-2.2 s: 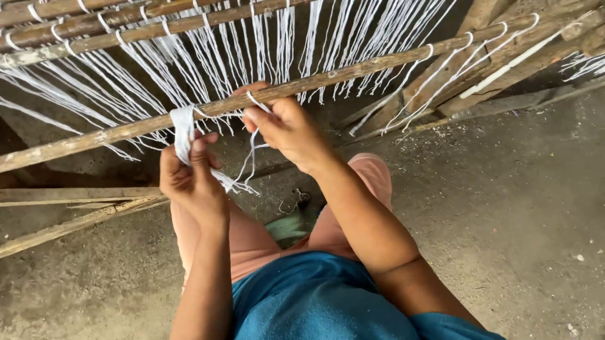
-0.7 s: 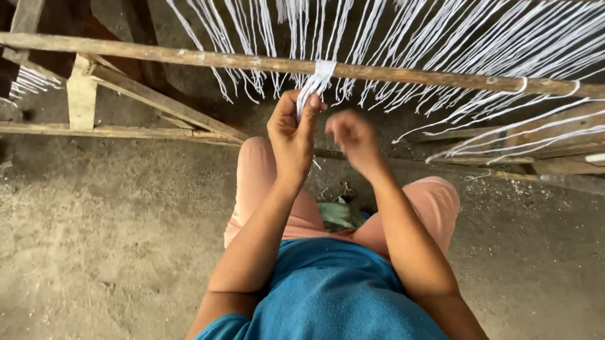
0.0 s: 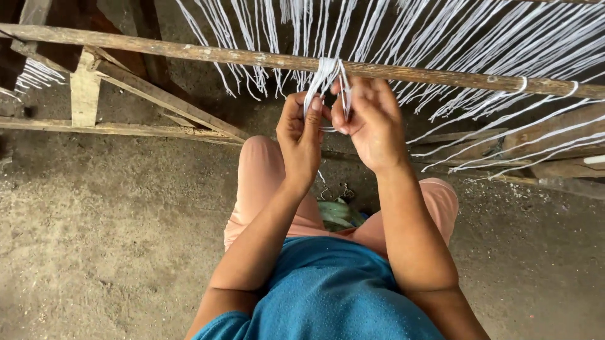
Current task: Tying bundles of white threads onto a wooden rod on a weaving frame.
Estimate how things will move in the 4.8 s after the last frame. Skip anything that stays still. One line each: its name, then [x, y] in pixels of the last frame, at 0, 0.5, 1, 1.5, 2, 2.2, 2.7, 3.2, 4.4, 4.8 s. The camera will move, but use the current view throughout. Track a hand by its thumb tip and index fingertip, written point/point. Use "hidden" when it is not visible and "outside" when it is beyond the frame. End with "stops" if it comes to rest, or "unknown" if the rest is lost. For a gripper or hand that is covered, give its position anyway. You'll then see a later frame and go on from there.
bundle of white threads: [317, 89] [314, 87] [296, 86] [301, 88] [310, 87] [310, 82] [302, 78] [300, 75] [234, 64] [241, 74]
white thread strand: [347, 94] [366, 89] [435, 113] [433, 119] stops
white thread strand: [342, 98] [340, 82] [424, 99] [403, 108] [399, 112] stops
white thread strand: hidden hidden hidden hidden hidden hidden [336, 78] [359, 83] [341, 109] [341, 109]
white thread strand: hidden hidden hidden hidden hidden hidden [313, 72] [309, 79] [331, 111] [297, 102]
left hand: [315, 103]/[322, 103] [313, 99]/[322, 96] [304, 95]/[316, 96] [306, 98]/[320, 96] [302, 97]/[315, 102] [300, 96]/[311, 89] [289, 81]/[300, 82] [291, 81]/[298, 79] [218, 68]/[232, 71] [231, 83]/[248, 91]
right hand: [358, 92]/[352, 86] [335, 81]/[335, 76] [438, 92]/[404, 97] [389, 119]/[366, 127] [322, 146]/[317, 158] [320, 78]/[319, 68] [357, 77]/[353, 83] [331, 76]/[328, 64] [317, 141]/[319, 153] [280, 130]/[281, 138]

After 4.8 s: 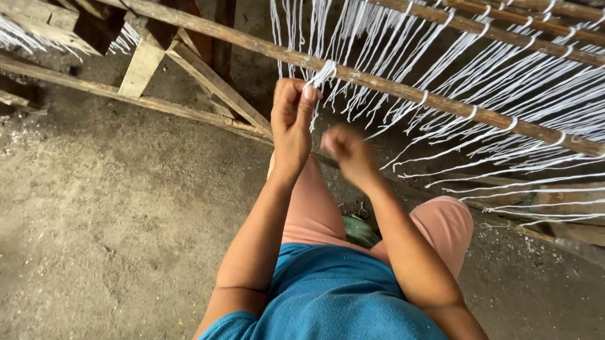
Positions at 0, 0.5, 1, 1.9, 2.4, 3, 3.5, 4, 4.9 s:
bundle of white threads: [319, 81] [317, 85] [316, 82] [311, 80] [298, 78] [302, 68] [304, 70] [297, 69] [278, 52]
white thread strand: hidden hidden hidden [342, 106] [334, 104] [361, 107] [357, 100] [351, 113] [351, 113]
white thread strand: hidden hidden hidden [326, 108] [304, 84] [343, 84] [342, 88] [313, 93] [313, 93]
left hand: [309, 88]/[320, 99] [314, 88]/[321, 90] [319, 90]/[322, 83] [337, 87]/[339, 88] [305, 82]/[303, 73] [293, 75]/[301, 82] [297, 77]/[303, 84] [285, 76]/[292, 76] [255, 49]/[262, 57]
right hand: [326, 139]/[325, 146] [321, 93]/[319, 97] [321, 83]/[319, 82] [346, 86]/[347, 82] [323, 96]/[321, 54] [374, 93]/[346, 90] [371, 84]/[341, 91] [329, 196]/[336, 196] [301, 80]/[297, 80]

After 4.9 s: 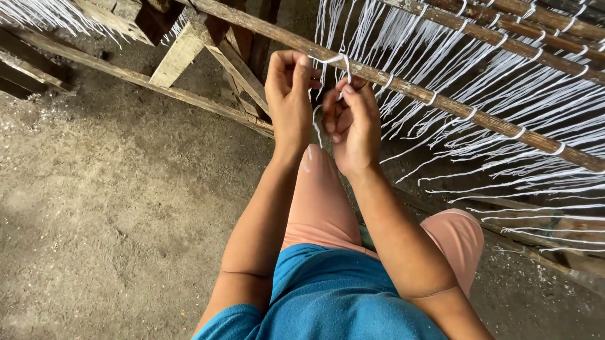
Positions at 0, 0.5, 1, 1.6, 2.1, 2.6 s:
bundle of white threads: [323, 61] [290, 57] [288, 62] [291, 64] [281, 55] [282, 60]
white thread strand: [346, 85] [346, 88] [332, 106] [334, 89] stops
white thread strand: hidden hidden hidden hidden [318, 79] [305, 82]
left hand: [303, 57]/[306, 64] [287, 67]/[290, 69] [283, 73]/[285, 72] [281, 79]/[280, 76] [275, 64]/[274, 67] [280, 71]/[284, 70]
right hand: [342, 90]/[338, 90] [343, 101]/[338, 99] [325, 133]/[319, 142] [292, 88]/[282, 93] [311, 91]/[311, 93] [308, 104]/[298, 94]

